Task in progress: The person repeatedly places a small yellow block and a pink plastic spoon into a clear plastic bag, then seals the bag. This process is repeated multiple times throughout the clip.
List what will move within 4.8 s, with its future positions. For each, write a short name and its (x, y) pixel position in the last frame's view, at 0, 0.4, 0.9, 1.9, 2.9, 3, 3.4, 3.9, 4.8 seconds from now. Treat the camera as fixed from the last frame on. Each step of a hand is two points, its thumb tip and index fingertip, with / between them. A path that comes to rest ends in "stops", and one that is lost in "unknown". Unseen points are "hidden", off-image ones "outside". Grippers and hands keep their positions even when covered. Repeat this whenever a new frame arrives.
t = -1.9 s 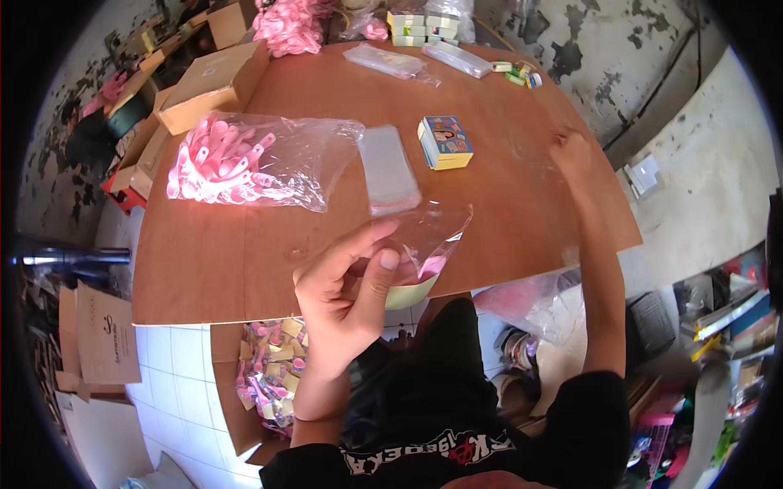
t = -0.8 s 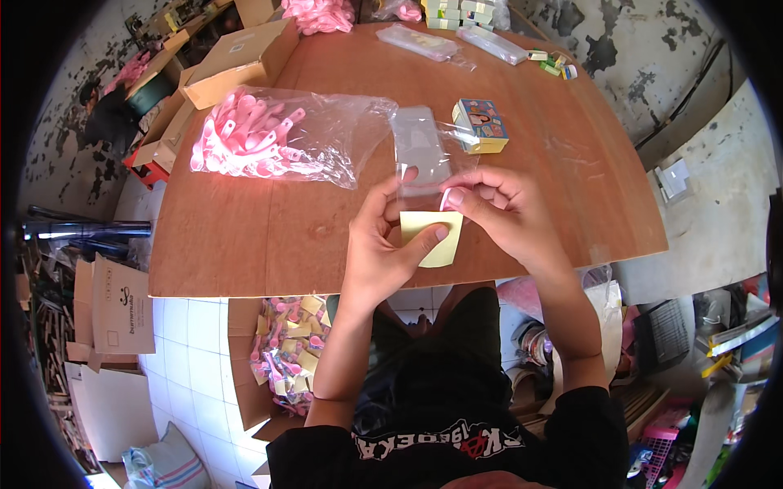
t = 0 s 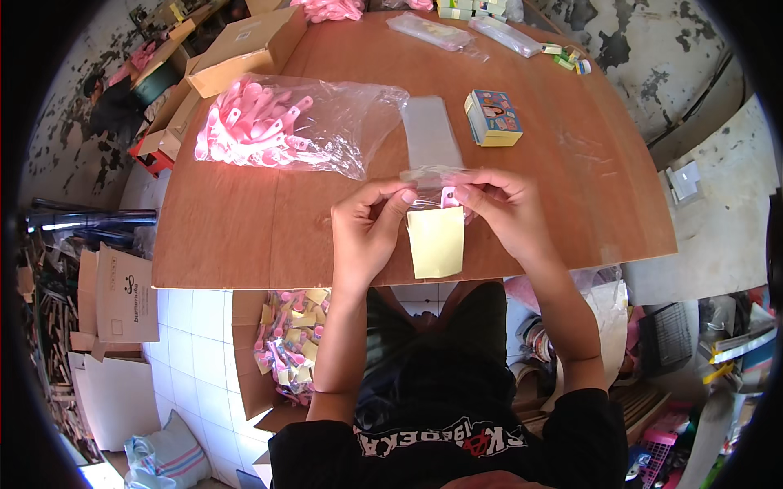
clear packet with card and pink spoon: (436, 227) (435, 238) (435, 236) (421, 298) hidden hidden hidden hidden hidden
small clear plastic bag: hidden hidden hidden hidden (429, 145) (432, 142) (429, 184) (392, 200) (386, 204)
blue picture card with yellow back: (495, 111) (495, 111) (495, 111) (495, 111) (495, 111) (495, 111) (495, 111) (495, 111) (472, 227)
left hand: (408, 195)/(409, 186) (408, 202)/(413, 187) (402, 205)/(416, 196) (401, 303)/(405, 263) (437, 270)/(449, 240) (438, 222)/(442, 183) (435, 195)/(441, 178) (404, 194)/(430, 181) (404, 197)/(387, 171)
right hand: (462, 187)/(450, 179) (464, 197)/(453, 192) (465, 200)/(453, 201) (460, 247)/(453, 219) (451, 158)/(454, 156) (461, 151)/(462, 151) (464, 203)/(467, 197) (508, 107)/(520, 108) (494, 230)/(500, 215)

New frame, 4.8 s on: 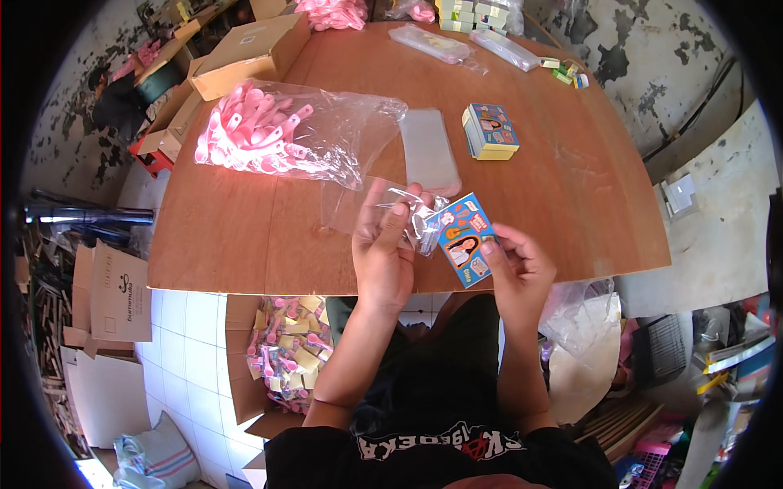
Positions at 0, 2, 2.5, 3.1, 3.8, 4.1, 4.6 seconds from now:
small clear plastic bag: (382, 215) (416, 248) (362, 264) (357, 271) (370, 263) (380, 265) (374, 261)
blue picture card with yellow back: (466, 240) (404, 239) (347, 239) (327, 255) (338, 248) (348, 248) (343, 245)
left hand: (400, 208)/(384, 182) (418, 242)/(420, 203) (347, 238)/(356, 207) (330, 252)/(333, 221) (346, 243)/(347, 211) (355, 244)/(355, 211) (350, 242)/(348, 209)
right hand: (488, 243)/(494, 228) (436, 266)/(444, 264) (413, 292)/(406, 285) (332, 163)/(322, 160) (370, 162)/(367, 160) (364, 163)/(362, 159) (356, 164)/(354, 154)

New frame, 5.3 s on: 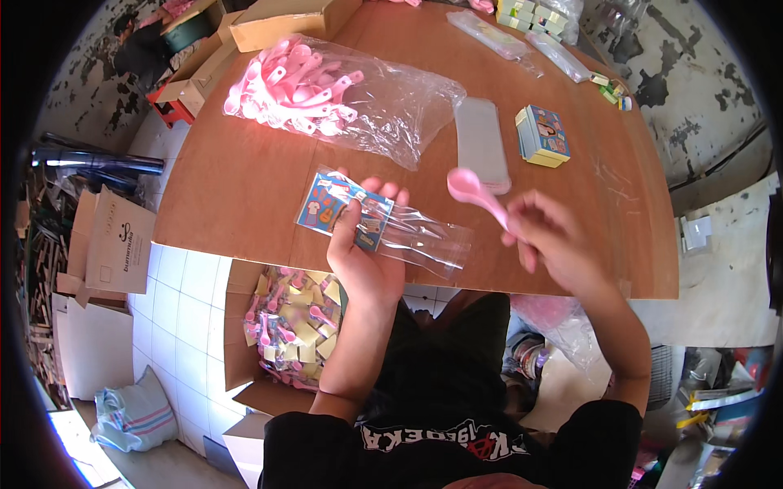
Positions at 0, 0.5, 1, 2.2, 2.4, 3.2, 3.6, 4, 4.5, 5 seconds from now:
small clear plastic bag: (384, 224) (426, 230) (533, 238) (521, 242) (517, 247) (526, 264) (508, 251) (501, 227) (508, 207) (484, 216)
blue picture card with yellow back: (344, 210) (395, 210) (502, 227) (498, 275) (499, 286) (493, 291) (491, 293) (492, 269) (500, 233) (481, 246)
pink plastic spoon: (482, 199) (460, 248) (510, 221) (516, 265) (516, 275) (522, 287) (512, 280) (513, 249) (508, 228) (504, 210)
left hand: (355, 202)/(351, 172) (392, 199)/(401, 170) (446, 200)/(493, 200) (495, 222)/(504, 202) (498, 223)/(506, 201) (502, 258)/(526, 218) (479, 240)/(490, 200) (481, 217)/(487, 198) (505, 239)/(491, 165) (464, 198)/(466, 178)
right hand: (512, 218)/(508, 214) (511, 278)/(495, 244) (573, 239)/(580, 220) (530, 206)/(535, 181) (539, 218)/(550, 209) (550, 236)/(555, 225) (656, 198)/(650, 192) (597, 209)/(600, 182) (515, 203)/(514, 191) (509, 202)/(499, 192)

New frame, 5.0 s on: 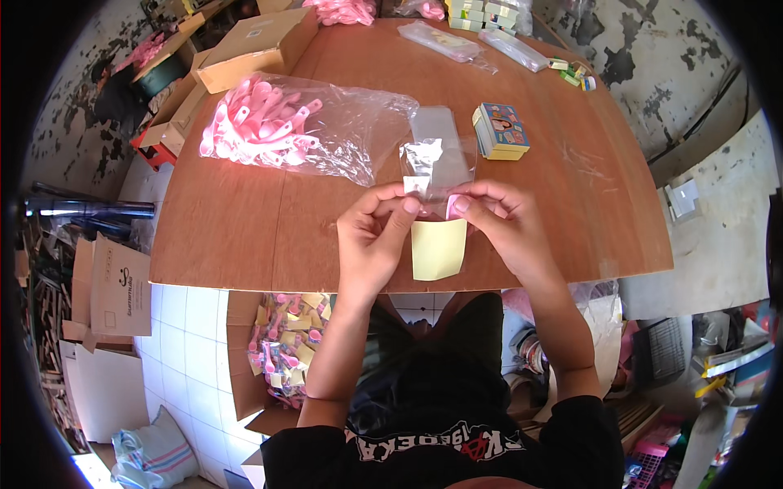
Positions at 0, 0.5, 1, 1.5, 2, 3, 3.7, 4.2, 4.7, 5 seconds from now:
small clear plastic bag: (437, 220) (434, 239) (433, 248) (432, 260) (415, 245) hidden hidden hidden hidden hidden
blue picture card with yellow back: (438, 249) (432, 253) (432, 259) (430, 268) (414, 255) hidden hidden hidden hidden hidden
pink plastic spoon: (455, 210) (451, 217) (451, 220) (445, 230) (432, 216) hidden hidden hidden hidden hidden
small clear plastic bag: hidden hidden hidden hidden hidden (438, 152) (451, 156) (420, 199) (384, 208) (376, 210)
blue picture card with yellow back: (504, 125) (504, 125) (504, 125) (504, 125) (504, 125) (504, 125) (504, 125) (504, 125) (517, 141) (479, 235)
left hand: (414, 206)/(413, 187) (410, 207)/(417, 194) (411, 219)/(419, 208) (416, 245)/(420, 214) (404, 238)/(398, 196) (381, 367)/(390, 345) (462, 213)/(427, 177) (427, 197)/(438, 183) (417, 209)/(416, 185) (411, 206)/(409, 185)
right hand: (459, 202)/(450, 194) (466, 210)/(457, 203) (459, 227)/(455, 216) (451, 248)/(447, 223) (441, 252)/(437, 210) (447, 173)/(452, 171) (477, 180)/(482, 177) (509, 127)/(522, 127) (531, 154)/(538, 139) (499, 242)/(506, 223)

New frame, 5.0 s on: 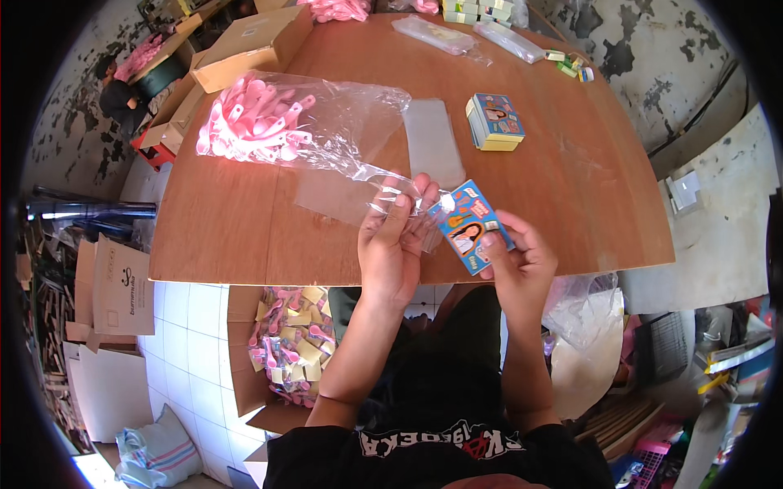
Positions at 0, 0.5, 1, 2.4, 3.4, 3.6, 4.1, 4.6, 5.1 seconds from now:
small clear plastic bag: (367, 203) (371, 205) (396, 206) (407, 217) (385, 236) (380, 236) (325, 244) (322, 242) (329, 230)
blue picture card with yellow back: (471, 226) (460, 232) (427, 225) (413, 219) (394, 237) (376, 230) (302, 240) (299, 239) (305, 226)
pink plastic spoon: hidden hidden hidden hidden hidden hidden hidden (320, 120) (459, 245)
left hand: (401, 198)/(400, 178) (402, 197)/(405, 174) (431, 211)/(433, 186) (427, 219)/(433, 191) (392, 227)/(396, 189) (384, 231)/(386, 194) (290, 230)/(294, 206) (295, 227)/(299, 203) (298, 211)/(307, 192)
right hand: (491, 233)/(499, 214) (478, 241)/(484, 220) (480, 251)/(485, 217) (457, 247)/(457, 234) (426, 251)/(425, 243) (415, 248)/(421, 243) (373, 134)/(369, 121) (348, 125)/(349, 120) (502, 268)/(500, 251)

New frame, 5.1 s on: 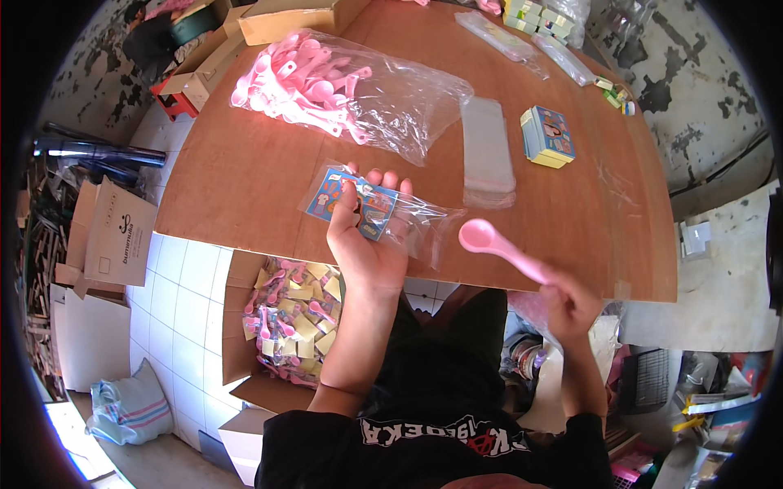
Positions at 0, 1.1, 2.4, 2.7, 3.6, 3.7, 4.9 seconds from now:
small clear plastic bag: (379, 213) (535, 219) (518, 254) (513, 247) (491, 224) (488, 227) (479, 236)
blue picture card with yellow back: (351, 203) (522, 233) (494, 286) (490, 279) (489, 235) (487, 240) (475, 243)
pink plastic spoon: (508, 252) (538, 229) (501, 268) (495, 260) (499, 203) (496, 198) (489, 207)
left hand: (349, 187)/(361, 168) (497, 224)/(469, 153) (484, 241)/(493, 209) (482, 232)/(489, 200) (475, 188)/(480, 171) (468, 181)/(474, 170) (469, 210)/(469, 177)
right hand: (543, 282)/(546, 265) (557, 207)/(554, 203) (650, 188)/(644, 189) (617, 212)/(617, 203) (515, 200)/(508, 185) (516, 197)/(508, 184) (503, 238)/(507, 207)

